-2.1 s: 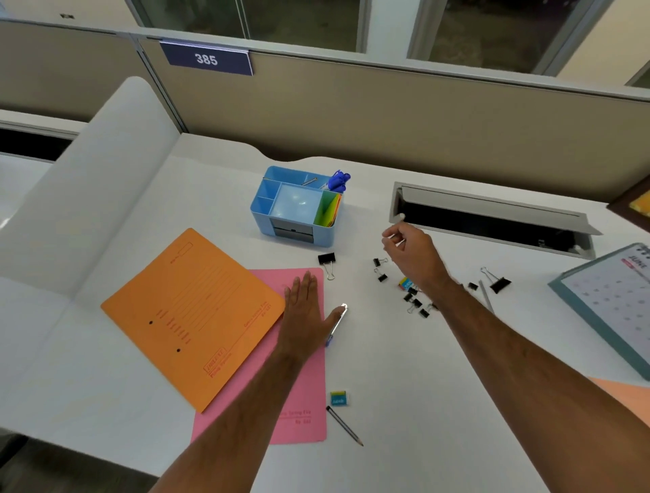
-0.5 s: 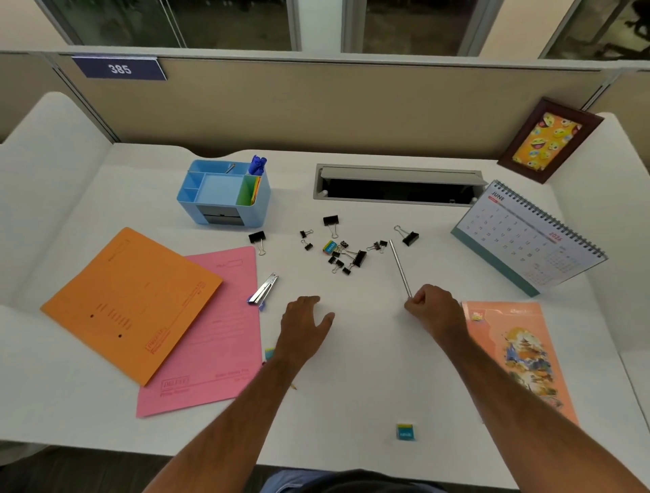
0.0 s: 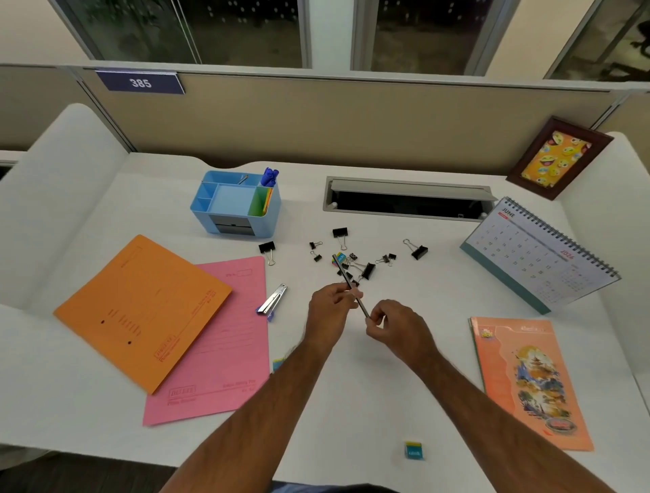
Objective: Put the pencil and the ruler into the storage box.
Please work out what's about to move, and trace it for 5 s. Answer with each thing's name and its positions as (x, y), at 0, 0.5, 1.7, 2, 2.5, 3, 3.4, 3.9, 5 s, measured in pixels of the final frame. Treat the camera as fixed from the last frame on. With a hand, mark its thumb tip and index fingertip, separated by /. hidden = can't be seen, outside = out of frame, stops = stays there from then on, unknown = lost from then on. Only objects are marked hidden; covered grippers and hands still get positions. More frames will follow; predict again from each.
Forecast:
thin silver ruler: (351, 288) (318, 283) (248, 173) (245, 176) stops
short striped pencil: (292, 391) (292, 391) (292, 391) (292, 391) (292, 391) (292, 391) (292, 391) (287, 384) (251, 201)
left hand: (355, 293)/(359, 288) (319, 282)/(319, 277) (255, 283)/(236, 264) (256, 285)/(237, 264) (257, 288)/(238, 265) (269, 311)/(250, 285) (270, 330)/(249, 301) (265, 331)/(246, 304) (269, 304)/(255, 281)
right hand: (370, 324)/(378, 324) (312, 266)/(313, 264) (246, 156)/(244, 162) (247, 170)/(251, 167) (277, 215)/(278, 212) (308, 287)/(317, 289) (287, 366)/(305, 360) (294, 387)/(300, 384) (256, 201)/(261, 204)

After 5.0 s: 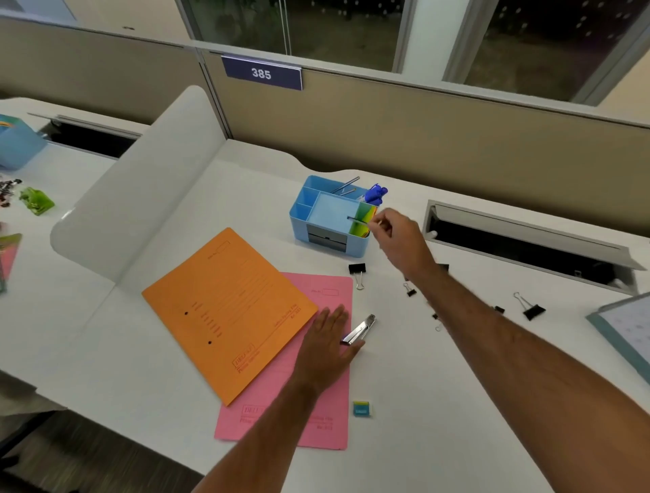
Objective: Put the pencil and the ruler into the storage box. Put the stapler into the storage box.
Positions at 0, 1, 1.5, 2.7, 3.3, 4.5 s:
short striped pencil: (363, 222) (350, 191) stops
silver and blue stapler: (360, 330) (360, 330) (360, 330) (361, 326) (367, 309) (325, 172)
left hand: (360, 337)/(344, 305) (361, 339)/(344, 307) (364, 341)/(345, 309) (352, 337)/(348, 322) (373, 313)/(369, 292) (356, 317)/(340, 286)
right hand: (372, 224)/(375, 229) (363, 182)/(364, 184) (392, 280)/(392, 282) (387, 341)/(387, 324) (367, 318)/(368, 304) (317, 184)/(327, 167)

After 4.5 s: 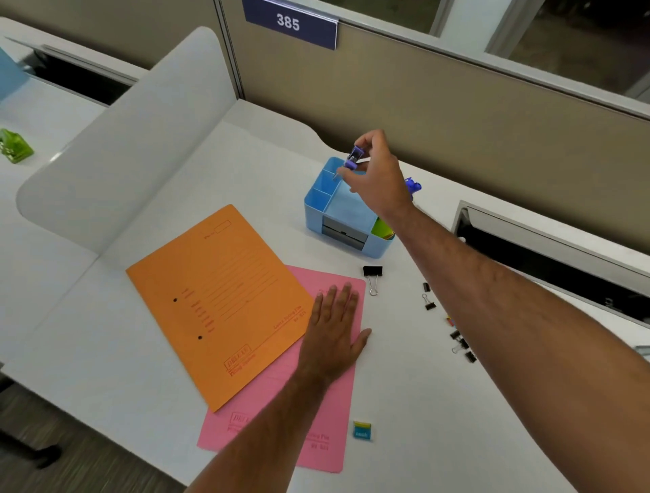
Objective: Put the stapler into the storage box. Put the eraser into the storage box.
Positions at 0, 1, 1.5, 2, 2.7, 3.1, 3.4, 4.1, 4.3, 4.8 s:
silver and blue stapler: (353, 159) (333, 185) stops
blue and yellow eraser: (363, 430) (363, 430) (363, 430) (363, 430) (363, 430) (368, 431) (375, 421) (339, 262) (332, 226) (323, 197)
left hand: (366, 327)/(351, 289) (366, 327)/(351, 290) (367, 328)/(352, 290) (366, 330)/(359, 291) (391, 434)/(376, 395) (385, 439)/(377, 406) (385, 431)/(388, 405) (355, 271)/(348, 250) (347, 232)/(340, 212) (327, 202)/(325, 181)
right hand: (343, 172)/(358, 154) (338, 192)/(345, 179) (387, 259)/(390, 255) (408, 340)/(411, 335) (440, 425)/(445, 385) (461, 459)/(466, 411) (465, 466)/(474, 421) (463, 453)/(486, 410) (465, 430)/(485, 388) (427, 378)/(440, 341)

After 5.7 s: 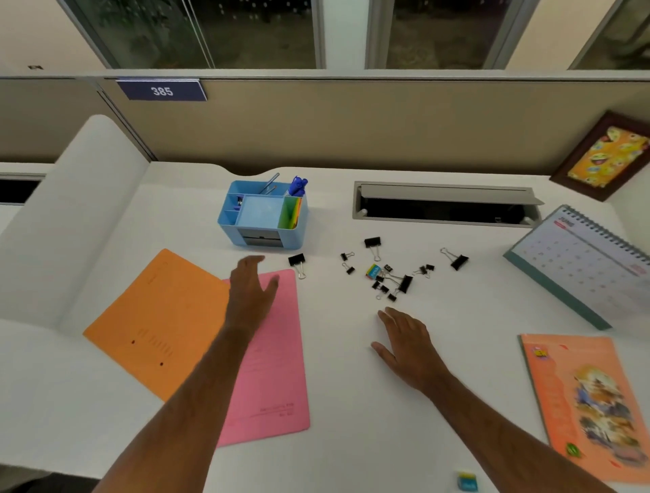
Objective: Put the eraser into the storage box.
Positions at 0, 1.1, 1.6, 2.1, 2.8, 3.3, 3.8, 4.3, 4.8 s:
blue and yellow eraser: (467, 482) (467, 482) (467, 481) (440, 424) (347, 316) (266, 229) (228, 207) (225, 221) (225, 221)
left hand: (276, 278)/(263, 260) (380, 390)/(348, 339) (381, 389)/(349, 338) (377, 382)/(348, 335) (330, 336)/(305, 300) stops
right hand: (375, 340)/(382, 311) (439, 421)/(436, 399) outside/(463, 468) (434, 437)/(440, 424) (350, 321)/(346, 314) (260, 237)/(269, 226) (225, 213)/(230, 204) (276, 220)/(280, 213) (353, 268)/(358, 259)

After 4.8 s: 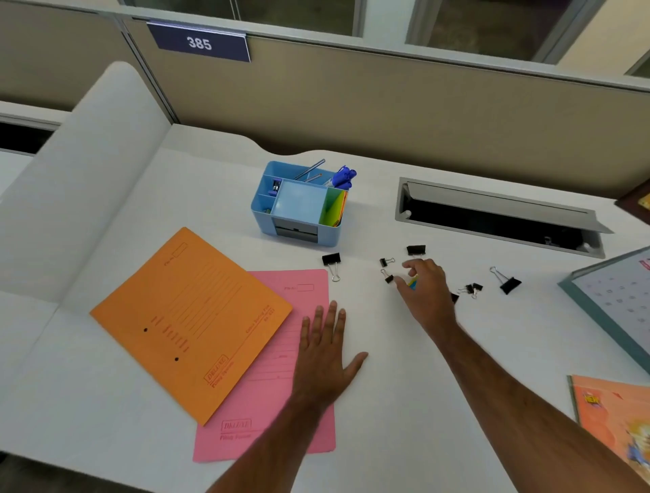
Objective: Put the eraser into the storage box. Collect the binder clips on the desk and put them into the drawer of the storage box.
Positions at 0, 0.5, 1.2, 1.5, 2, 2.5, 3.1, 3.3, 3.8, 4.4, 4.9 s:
blue and yellow eraser: (412, 283) (415, 283) (281, 202) (262, 195) (267, 210) stops
left hand: (362, 351)/(339, 311) (361, 351)/(339, 310) (361, 350)/(338, 310) (361, 350)/(338, 309) (361, 350)/(338, 310) (360, 346)/(342, 308) (312, 261)/(299, 246) (288, 242)/(287, 234) (294, 232)/(297, 232) (289, 224)/(301, 236) (286, 231)/(297, 243)
right hand: (397, 279)/(403, 269) (406, 288)/(420, 280) (272, 209)/(283, 195) (255, 201)/(266, 187) (284, 211)/(287, 198) (326, 237)/(325, 222) (305, 218)/(301, 205) (309, 215)/(302, 203) (315, 220)/(302, 204) (317, 227)/(302, 203) (317, 227)/(302, 204)

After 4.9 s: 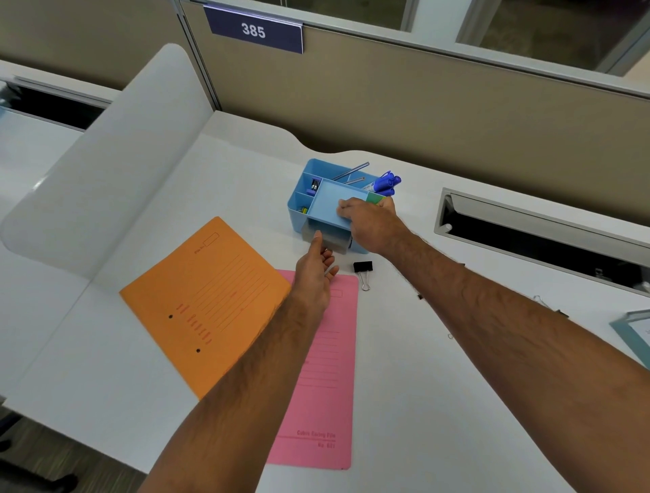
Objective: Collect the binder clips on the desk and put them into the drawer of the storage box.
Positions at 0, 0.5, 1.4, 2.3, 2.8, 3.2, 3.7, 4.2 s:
small black binder clip: hidden hidden hidden (458, 339) (472, 343) (472, 352) (484, 347) (485, 320)
small black binder clip: hidden hidden hidden (460, 316) (460, 316) (460, 316) (459, 317) (443, 323)
left hand: (321, 233)/(330, 247) (317, 242)/(328, 251) (307, 252)/(320, 262) (403, 350)/(401, 347) (421, 355)/(416, 350) (428, 345)/(424, 333) (445, 327)/(456, 311) (441, 328)/(441, 315)
right hand: (353, 232)/(340, 207) (357, 233)/(340, 209) (360, 236)/(351, 215) (455, 373)/(451, 355) (470, 350)/(471, 338) (464, 356)/(471, 354) (474, 350)/(482, 346) (475, 325)/(485, 323)

